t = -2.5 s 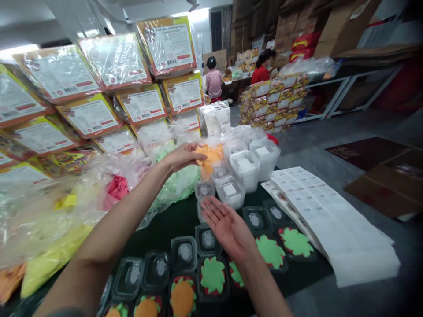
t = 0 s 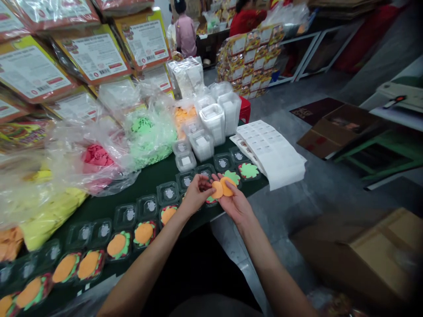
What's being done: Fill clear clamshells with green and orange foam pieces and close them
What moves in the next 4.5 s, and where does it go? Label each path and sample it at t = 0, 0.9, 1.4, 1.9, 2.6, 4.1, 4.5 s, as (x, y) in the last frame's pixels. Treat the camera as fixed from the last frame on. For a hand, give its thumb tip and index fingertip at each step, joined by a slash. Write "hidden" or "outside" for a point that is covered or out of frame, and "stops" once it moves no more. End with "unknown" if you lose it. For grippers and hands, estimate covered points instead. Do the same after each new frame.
orange foam disc: (227, 187) (242, 185) (236, 186) (238, 186) (232, 180) stops
orange foam disc: hidden hidden hidden hidden hidden (181, 104) (231, 135)
left hand: (217, 190)/(209, 181) (211, 191)/(217, 188) (210, 196)/(217, 193) (212, 191)/(220, 186) (235, 174)/(232, 172) (181, 100)/(178, 101) (231, 129)/(226, 126)
right hand: (224, 181)/(220, 172) (240, 178)/(236, 172) (245, 177)/(230, 173) (245, 177)/(230, 172) (277, 178)/(262, 167) (250, 164)/(241, 157) (290, 175)/(280, 163)

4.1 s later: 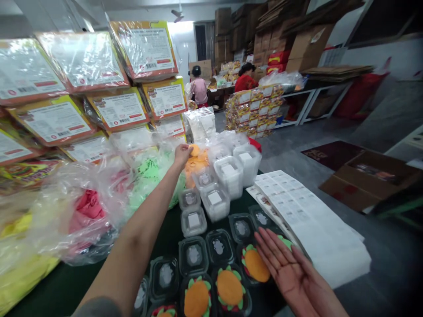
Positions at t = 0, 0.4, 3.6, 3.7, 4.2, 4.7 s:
orange foam disc: (194, 151) (260, 208) hidden hidden hidden hidden
left hand: (194, 147)/(192, 148) (260, 201)/(251, 193) outside outside unknown
right hand: (287, 246)/(271, 230) (370, 291)/(342, 260) unknown

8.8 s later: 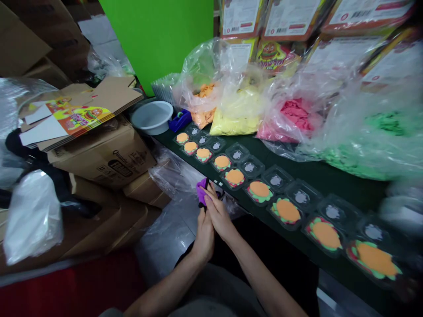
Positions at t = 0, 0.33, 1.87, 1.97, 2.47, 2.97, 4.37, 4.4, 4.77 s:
purple cloth: (203, 192) (202, 203) (174, 156) stops
clear clamshell with foam burger: (288, 210) (288, 210) (288, 210) (288, 210) (288, 210) (286, 214) (275, 226) (275, 226) (273, 233)
left hand: (215, 208)/(219, 207) (212, 209)/(206, 220) (199, 177)/(197, 167) (216, 180)/(214, 169) (328, 186)/(338, 182) (323, 190)/(320, 192) (269, 244)/(286, 250) (270, 243)/(287, 250) (267, 228)/(265, 222)
right hand: (206, 193)/(199, 185) (206, 204)/(201, 201) (321, 275)/(308, 258) (341, 277)/(325, 260) (356, 267)/(342, 256) (312, 244)/(300, 234) (301, 240)/(295, 252) (301, 240)/(296, 254) (298, 242)/(295, 244)

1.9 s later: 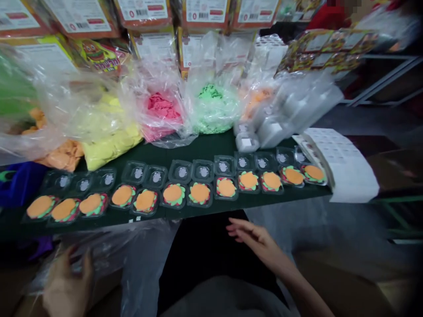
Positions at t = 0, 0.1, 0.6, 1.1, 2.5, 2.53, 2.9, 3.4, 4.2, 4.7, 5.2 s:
clear clamshell with foam burger: (200, 193) (200, 193) (200, 193) (203, 199) (204, 213) (204, 214) (206, 220) (206, 221) (205, 220) stops
left hand: (99, 249)/(87, 237) (118, 237)/(108, 225) (208, 159)/(211, 151) (206, 166)/(207, 167) (204, 241)/(213, 237) (204, 241)/(213, 236) (192, 233)/(189, 228) (193, 229)/(198, 241) (188, 229)/(194, 220) (186, 232)/(194, 224) (183, 226)/(185, 220)
right hand: (237, 231)/(229, 221) (243, 220)/(235, 212) (244, 206)/(239, 201) (220, 216)/(214, 211) (215, 218)/(220, 228) (215, 219)/(220, 229) (215, 220)/(218, 219) (213, 223)/(212, 219) (212, 222)/(210, 219) stops

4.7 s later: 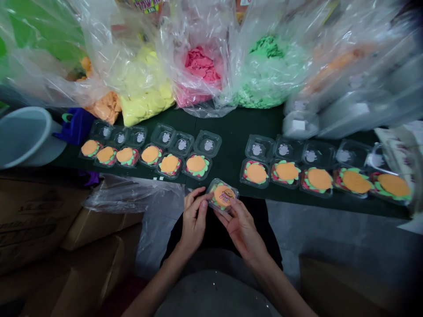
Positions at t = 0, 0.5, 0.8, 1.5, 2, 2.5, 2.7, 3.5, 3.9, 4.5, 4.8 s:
clear clamshell with foam burger: (222, 195) (222, 195) (220, 194) (231, 216) (233, 218) (231, 219) (236, 216) (233, 217) (229, 217) (236, 223) (238, 219)
left hand: (203, 202)/(211, 196) (201, 195)/(203, 190) (207, 198)/(211, 201) (232, 217)/(227, 205) (225, 203)/(221, 210) (226, 201)/(221, 206) (229, 199)/(225, 204) (231, 199)/(226, 203) (234, 199)/(227, 203) (245, 206)/(240, 211) (233, 204)/(233, 205)
right hand: (231, 199)/(230, 198) (229, 199)/(230, 197) (225, 199)/(227, 198) (244, 201)/(241, 204) (246, 205)/(244, 206) (244, 207)/(241, 210) (249, 204)/(243, 204) (247, 214)/(246, 214) (243, 218)/(245, 220) (231, 224)/(229, 210) (235, 217)/(229, 211)

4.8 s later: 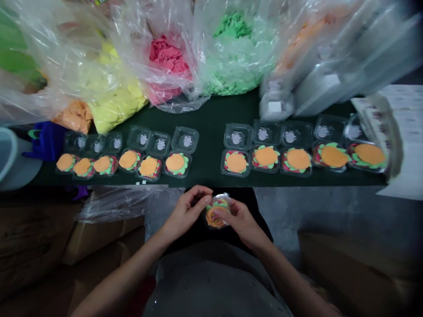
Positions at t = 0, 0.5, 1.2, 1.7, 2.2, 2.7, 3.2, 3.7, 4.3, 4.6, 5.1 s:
clear clamshell with foam burger: (218, 212) (216, 212) (216, 200) (216, 199) (216, 197) (215, 201) (212, 202) (213, 200) (211, 198) (215, 204) (211, 205)
left hand: (211, 198)/(213, 199) (205, 200)/(200, 215) (196, 201)/(204, 216) (204, 205)/(204, 216) (200, 202)/(203, 211) (203, 206)/(202, 208) (203, 201)/(200, 205) (202, 200)/(198, 210) (196, 207)/(202, 220) (194, 199)/(196, 211) (201, 205)/(198, 217)
right hand: (215, 211)/(211, 206) (214, 208)/(211, 205) (219, 192)/(213, 193) (218, 193)/(213, 192) (222, 188)/(213, 188) (220, 194)/(214, 191) (217, 197)/(214, 187) (219, 193)/(219, 187) (213, 198)/(212, 185) (217, 203)/(214, 187) (213, 205)/(210, 190)

